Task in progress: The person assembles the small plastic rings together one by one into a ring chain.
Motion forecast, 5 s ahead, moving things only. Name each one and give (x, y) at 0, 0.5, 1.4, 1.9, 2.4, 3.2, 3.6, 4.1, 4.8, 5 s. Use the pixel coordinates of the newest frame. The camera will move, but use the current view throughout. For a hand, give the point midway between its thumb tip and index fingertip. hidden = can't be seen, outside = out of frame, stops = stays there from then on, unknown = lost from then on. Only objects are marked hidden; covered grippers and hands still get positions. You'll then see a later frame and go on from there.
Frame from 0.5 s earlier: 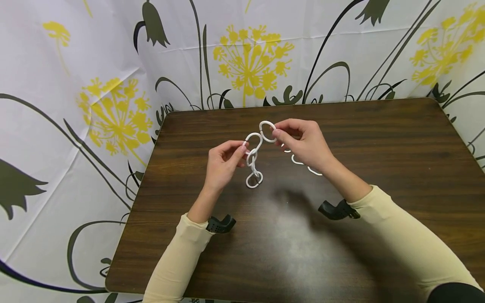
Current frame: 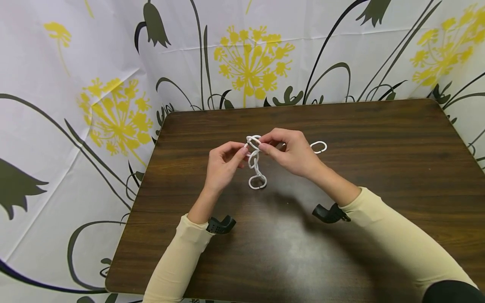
white plastic ring: (253, 160) (255, 161) (258, 161) (255, 164) (257, 164) (256, 165) (256, 167) (257, 169) stops
white plastic ring: (254, 145) (255, 146) (256, 150) (253, 154) (254, 154) (253, 155) (254, 156) (255, 158) stops
white plastic ring: hidden hidden hidden hidden (300, 159) (297, 158) (285, 144) (263, 143) (258, 141) (258, 140)
right hand: (249, 147) (248, 147) (252, 139) (257, 140) (290, 157) (287, 162) (278, 144) (260, 141) (252, 146) (253, 145)

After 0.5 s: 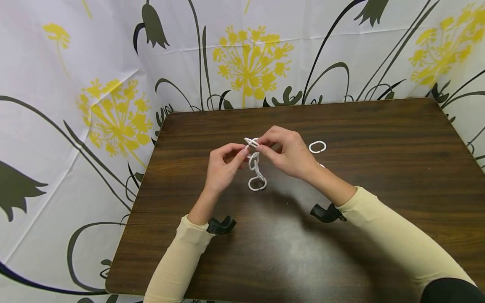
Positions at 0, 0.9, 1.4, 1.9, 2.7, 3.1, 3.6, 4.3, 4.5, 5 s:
white plastic ring: (254, 162) (258, 161) (254, 164) (256, 164) (255, 165) (255, 168) stops
white plastic ring: (254, 146) (255, 150) (252, 154) (253, 155) (252, 156) (253, 156) stops
white plastic ring: hidden hidden hidden (300, 159) (296, 158) (284, 144) (262, 143) (257, 141) (257, 140) (263, 131)
right hand: (247, 147) (251, 139) (256, 140) (289, 157) (287, 162) (277, 144) (259, 141) (251, 146) (252, 145) (258, 135)

